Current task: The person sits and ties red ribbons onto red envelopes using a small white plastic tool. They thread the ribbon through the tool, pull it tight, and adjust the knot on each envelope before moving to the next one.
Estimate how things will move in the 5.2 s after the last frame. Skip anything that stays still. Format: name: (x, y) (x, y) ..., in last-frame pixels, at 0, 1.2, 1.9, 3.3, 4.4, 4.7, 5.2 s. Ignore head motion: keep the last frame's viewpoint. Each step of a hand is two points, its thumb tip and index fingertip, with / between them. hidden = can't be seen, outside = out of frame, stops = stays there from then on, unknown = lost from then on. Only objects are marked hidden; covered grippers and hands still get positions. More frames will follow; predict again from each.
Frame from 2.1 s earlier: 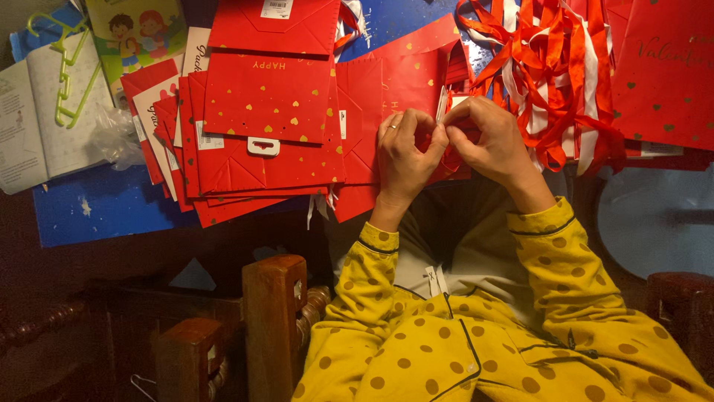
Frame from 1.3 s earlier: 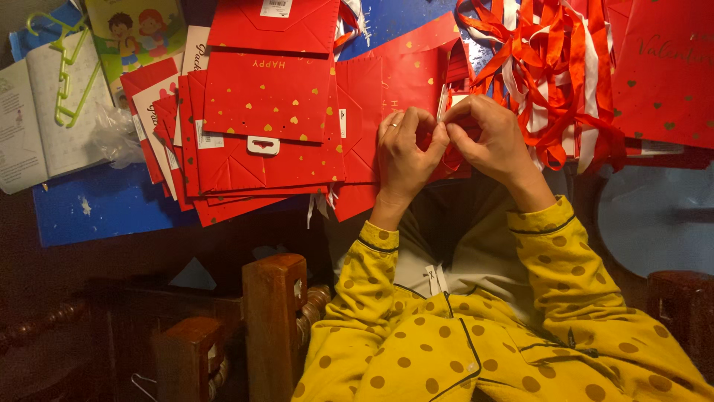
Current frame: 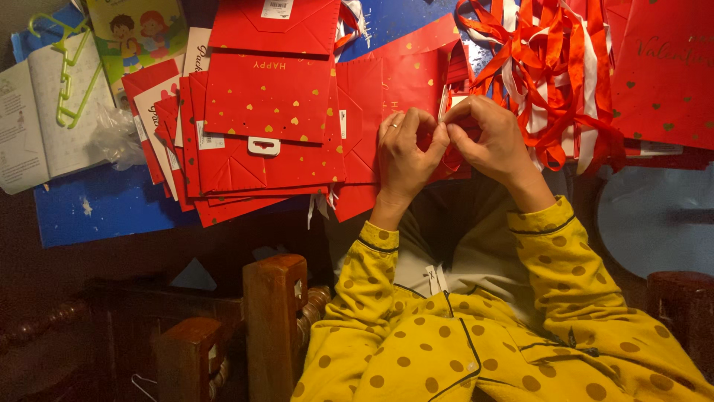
red ribbon handle: (451, 156) (453, 154) (450, 156) (452, 155) (448, 133) stops
left hand: (442, 126)/(429, 124) (441, 125)/(429, 127) (442, 125)/(428, 126) (443, 124)/(430, 126) (441, 137)/(442, 125) (442, 140)/(442, 125) (444, 144)/(442, 124)
right hand: (451, 126)/(451, 118) (462, 117)/(459, 110) (445, 132)/(451, 122) (454, 124)/(454, 118) (463, 120)/(464, 113) stops

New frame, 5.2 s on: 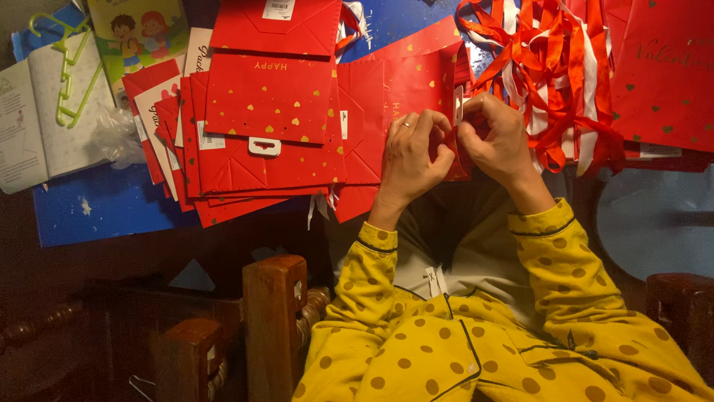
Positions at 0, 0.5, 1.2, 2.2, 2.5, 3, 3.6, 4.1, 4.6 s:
left hand: (444, 145)/(442, 126) (441, 147)/(443, 125) (442, 140)/(436, 123) (441, 131)/(437, 122) (446, 132)/(442, 125) (444, 136)/(444, 121) (444, 132)/(442, 122) (444, 133)/(441, 130) (438, 125)/(433, 125)
right hand: (464, 121)/(466, 114) (464, 122)/(466, 116) (468, 117)/(467, 113) (456, 135)/(450, 112) (458, 129)/(457, 114) (462, 124)/(463, 117) stops

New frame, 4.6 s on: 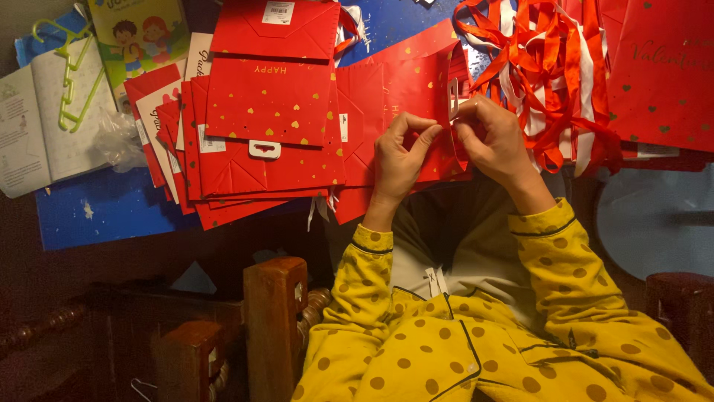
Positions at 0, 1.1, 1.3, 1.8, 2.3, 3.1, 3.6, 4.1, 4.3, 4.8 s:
red ribbon handle: (444, 126) (444, 129) (447, 131) (451, 129) (446, 127) (452, 120) (517, 117) (535, 62) hidden hidden
left hand: (437, 127)/(433, 126) (438, 129)/(431, 128) (442, 131)/(434, 131) (444, 132)/(438, 132) (438, 131)/(435, 129) (459, 140)/(435, 107) (437, 123)/(428, 107) (433, 124)/(424, 111) (430, 124)/(423, 113) (413, 129)/(408, 120)
right hand: (460, 124)/(458, 116) (454, 136)/(456, 119) (455, 135)/(455, 116) (455, 133)/(455, 120) (450, 137)/(453, 114) (456, 122)/(457, 116) (619, 76)/(630, 74) (563, 38)/(567, 21) (503, 83)/(499, 65) (483, 118)/(465, 117)

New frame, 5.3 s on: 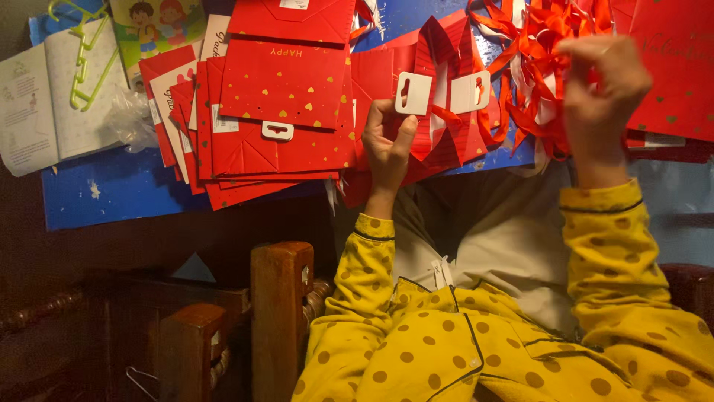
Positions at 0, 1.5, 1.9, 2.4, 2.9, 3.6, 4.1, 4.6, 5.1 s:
red gift bag with gold hearts: (415, 105) (398, 113) (398, 117) stops
red ribbon handle: (446, 115) (452, 94) (452, 103) (446, 117) (442, 122) (444, 120) (447, 126) (445, 132) (441, 113)
left hand: (412, 117)/(406, 108) (463, 100)/(447, 74) (457, 102)/(446, 102) (448, 116)/(442, 118) (436, 125)/(434, 129) (451, 112)/(441, 100) (449, 111)/(444, 110) (458, 111)/(450, 99) (455, 109)/(443, 90)
right hand: (563, 68)/(558, 51) (470, 102)/(466, 83) (495, 106)/(467, 86) (482, 106)/(461, 105) (464, 132)/(459, 117) (472, 113)/(465, 102) (471, 114)/(468, 109) (471, 110)/(468, 106) (470, 108)/(466, 104)

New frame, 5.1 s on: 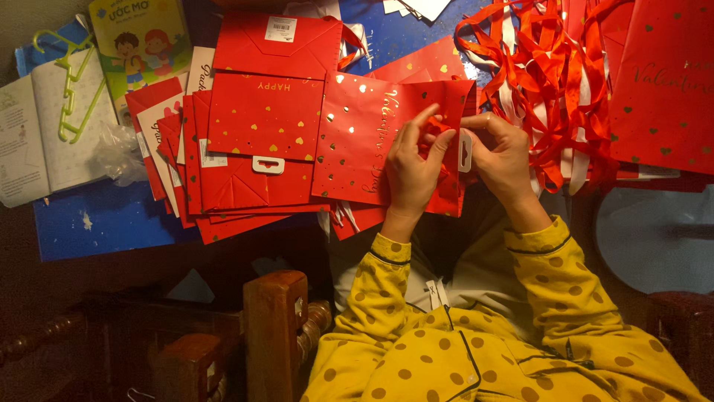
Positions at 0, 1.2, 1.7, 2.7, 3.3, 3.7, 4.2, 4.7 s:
red ribbon handle: (433, 136) (429, 150) (430, 152) (432, 147) (427, 150) (434, 148) (432, 153) (433, 155)
left hand: (448, 132)/(435, 113) (443, 126)/(434, 120) (449, 129)/(444, 121) (448, 128)/(440, 116) (429, 124)/(427, 123) (448, 131)/(439, 108) (436, 129)/(433, 125) (443, 132)/(442, 122)

